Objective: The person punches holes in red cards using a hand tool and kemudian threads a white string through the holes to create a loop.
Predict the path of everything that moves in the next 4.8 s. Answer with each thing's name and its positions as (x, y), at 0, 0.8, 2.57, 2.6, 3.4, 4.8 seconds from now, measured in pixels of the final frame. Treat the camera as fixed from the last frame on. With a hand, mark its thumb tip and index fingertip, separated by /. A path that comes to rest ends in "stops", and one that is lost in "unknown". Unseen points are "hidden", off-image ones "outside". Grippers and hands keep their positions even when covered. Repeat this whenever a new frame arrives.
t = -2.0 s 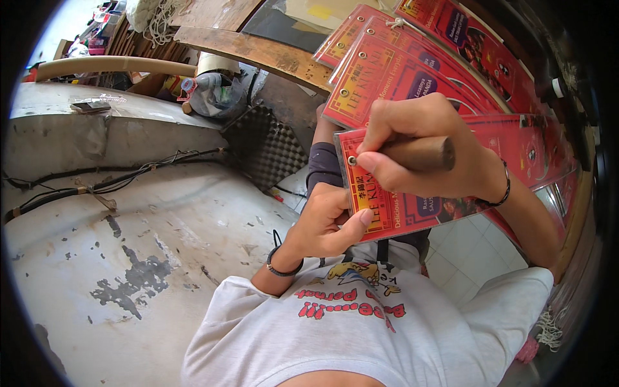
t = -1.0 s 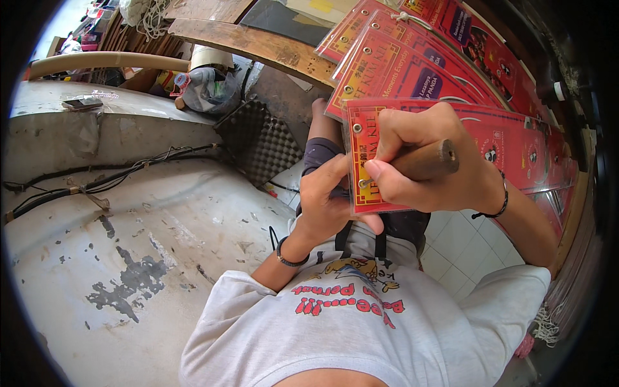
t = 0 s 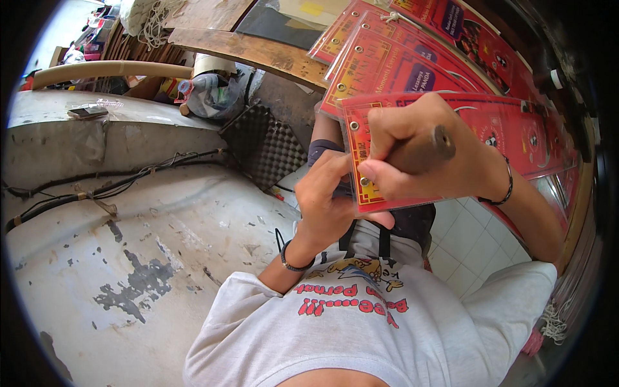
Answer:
wooden-handled awl: (418, 153) (442, 132) (425, 111) (423, 116) (403, 138) (421, 151)
red laminated card with eyelets: (459, 150) (460, 152) (465, 148) (464, 148) (451, 150) (451, 140)
left hand: (395, 217)/(362, 160) (396, 217)/(373, 165) (376, 197)/(390, 175) (377, 202)/(389, 177) (417, 220)/(420, 215) (414, 212)/(414, 216)
right hand: (371, 170)/(392, 161) (382, 160)/(397, 155) (371, 132)/(388, 140) (370, 141)/(389, 146) (355, 171)/(387, 156) (364, 177)/(385, 164)

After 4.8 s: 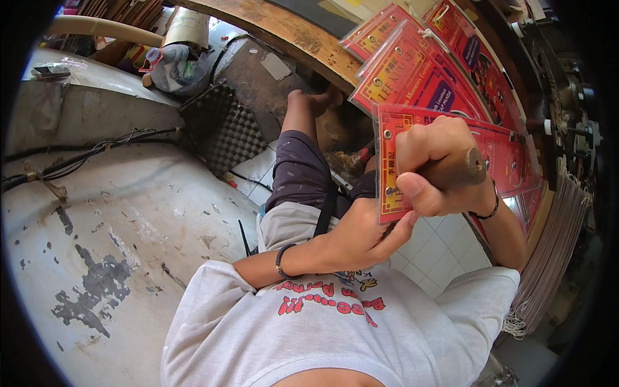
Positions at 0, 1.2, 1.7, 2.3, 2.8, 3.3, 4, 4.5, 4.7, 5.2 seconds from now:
wooden-handled awl: (451, 171) (433, 171) (389, 226) (453, 158) (478, 109) (471, 138) outside stops
red laminated card with eyelets: (464, 163) (465, 170) (465, 160) (465, 169) (460, 166) (465, 171) (465, 177) (462, 179) (452, 174) (437, 172)
left hand: (412, 220)/(409, 223) (412, 228)/(413, 222) (409, 229)/(409, 224) (413, 223)/(410, 220) (412, 219)/(405, 219) (409, 218)/(404, 216) (335, 193)/(339, 188) outside outside outside
right hand: (392, 187)/(410, 176) (379, 194)/(401, 182) (375, 200)/(393, 190) (400, 180)/(409, 171) (442, 90)/(436, 110) (417, 123)/(421, 134) outside (454, 126)/(453, 127) (454, 123)/(458, 129) (450, 121)/(452, 122)

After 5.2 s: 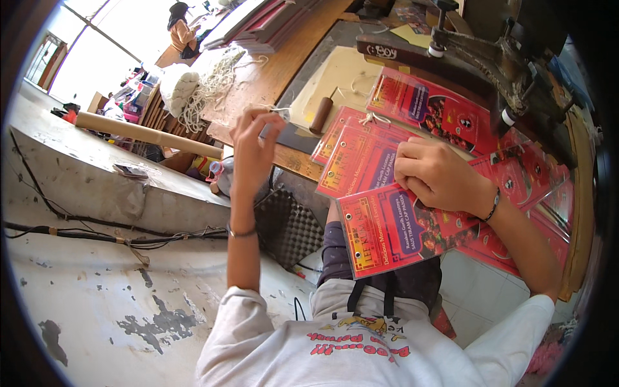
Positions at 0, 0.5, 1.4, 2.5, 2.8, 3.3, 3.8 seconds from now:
white string: (274, 111) (382, 179) (323, 196) (387, 176) (401, 174) (381, 182) (396, 169)
left hand: (278, 127)/(279, 121) (362, 180)/(369, 171) (245, 220)/(249, 218) (367, 177)/(373, 167) (385, 180)/(390, 169) (369, 175)/(369, 165) (375, 173)/(376, 163)
right hand: (407, 178)/(409, 178) (394, 186)/(381, 157) (397, 175)/(392, 168) (394, 194)/(385, 161) (397, 195)/(391, 168) (403, 181)/(395, 169) (398, 180)/(391, 161)

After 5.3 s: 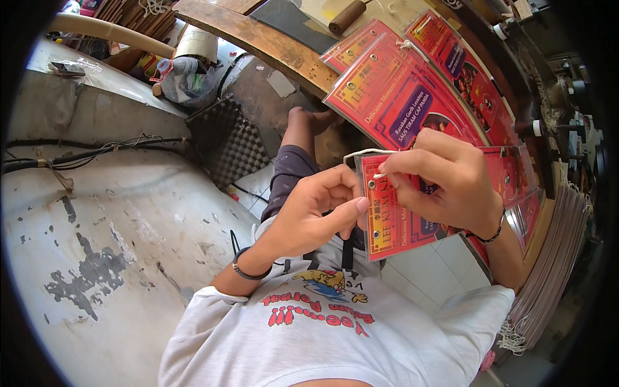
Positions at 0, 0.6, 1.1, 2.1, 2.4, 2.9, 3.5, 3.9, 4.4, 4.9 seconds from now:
red laminated card with eyelets: (445, 198) (433, 211) (437, 208) (441, 203) (451, 204) stops
white string: (372, 153) (375, 168) (373, 163) (371, 164) (380, 160) (382, 158) (384, 161) (384, 159) stops
left hand: (364, 200)/(362, 197) (359, 198)/(373, 185) (355, 198)/(376, 180) (358, 195)/(364, 169) (374, 182)/(376, 160) (368, 173)/(373, 158) (367, 166)/(372, 153) (372, 166)/(375, 153) (367, 166)/(370, 156) (368, 169)/(372, 159)
right hand: (400, 176)/(396, 166) (395, 205)/(393, 195) (394, 206)/(395, 196) (391, 188)/(392, 180) (390, 177)/(396, 166) (402, 175)/(399, 161) (394, 164)/(399, 148) (401, 171)/(401, 157) (393, 170)/(400, 153) (396, 173)/(401, 161)

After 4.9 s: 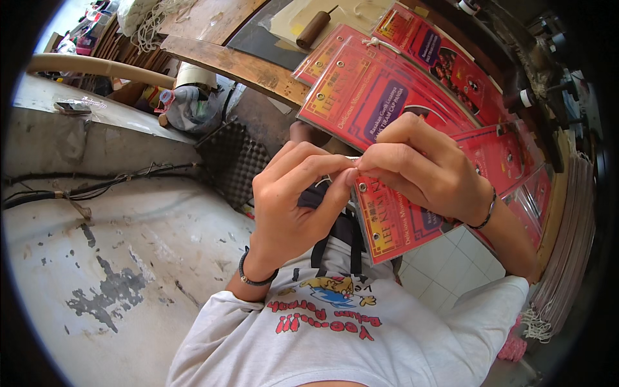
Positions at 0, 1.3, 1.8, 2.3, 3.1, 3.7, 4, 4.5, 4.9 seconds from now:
white string: (353, 161) (343, 162) (348, 166) (350, 165) (355, 160) (366, 180) stops
left hand: (346, 173)/(347, 162) (351, 208)/(354, 185) (353, 206)/(363, 179) (350, 196)/(366, 180) (342, 188)/(364, 173) (355, 179)/(369, 170) (362, 191)/(379, 173) (385, 202)/(387, 163) (388, 193)/(389, 160)
right hand: (371, 172)/(371, 160) (384, 192)/(370, 175) (383, 200)/(375, 186) (393, 202)/(373, 185) (395, 201)/(376, 182) (390, 192)/(384, 181) (392, 196)/(384, 183) (437, 201)/(382, 195) (409, 94)/(400, 76)

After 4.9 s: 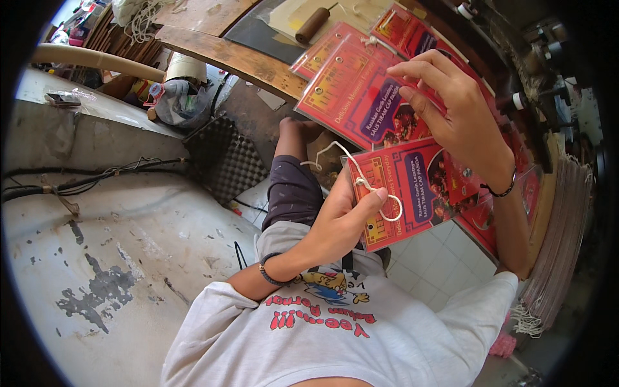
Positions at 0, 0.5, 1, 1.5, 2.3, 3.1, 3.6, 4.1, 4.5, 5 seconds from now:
wooden-handled awl: (313, 24) (312, 30) (407, 152) (401, 144) (397, 165) (430, 115) (428, 97) (417, 75) (397, 54) (387, 61)
red laminated card with eyelets: (430, 187) (434, 189) (428, 187) (426, 191) (427, 186) (424, 180) (415, 174) (422, 180) (417, 189) (417, 189)
white string: (364, 180) (367, 179) (364, 179) (363, 177) (365, 174) (366, 177) (367, 168) (368, 159) (376, 158) (303, 119)
left hand: (383, 190)/(384, 158) (385, 188)/(385, 154) (386, 192)/(384, 159) (386, 191)/(381, 156) (346, 182)/(373, 168) (353, 172)/(357, 170) (323, 166)/(333, 162) (324, 179)/(321, 169) (338, 161)/(337, 139) (262, 138)/(287, 124)
right hand: (408, 95)/(400, 77) (334, 22)/(322, 9) (407, 163)/(401, 125) (391, 161)/(389, 127) (376, 196)/(387, 145) (442, 124)/(422, 91) (438, 90)/(417, 77) (431, 69)/(413, 57) (409, 61)/(406, 46) (360, 192)/(354, 165)

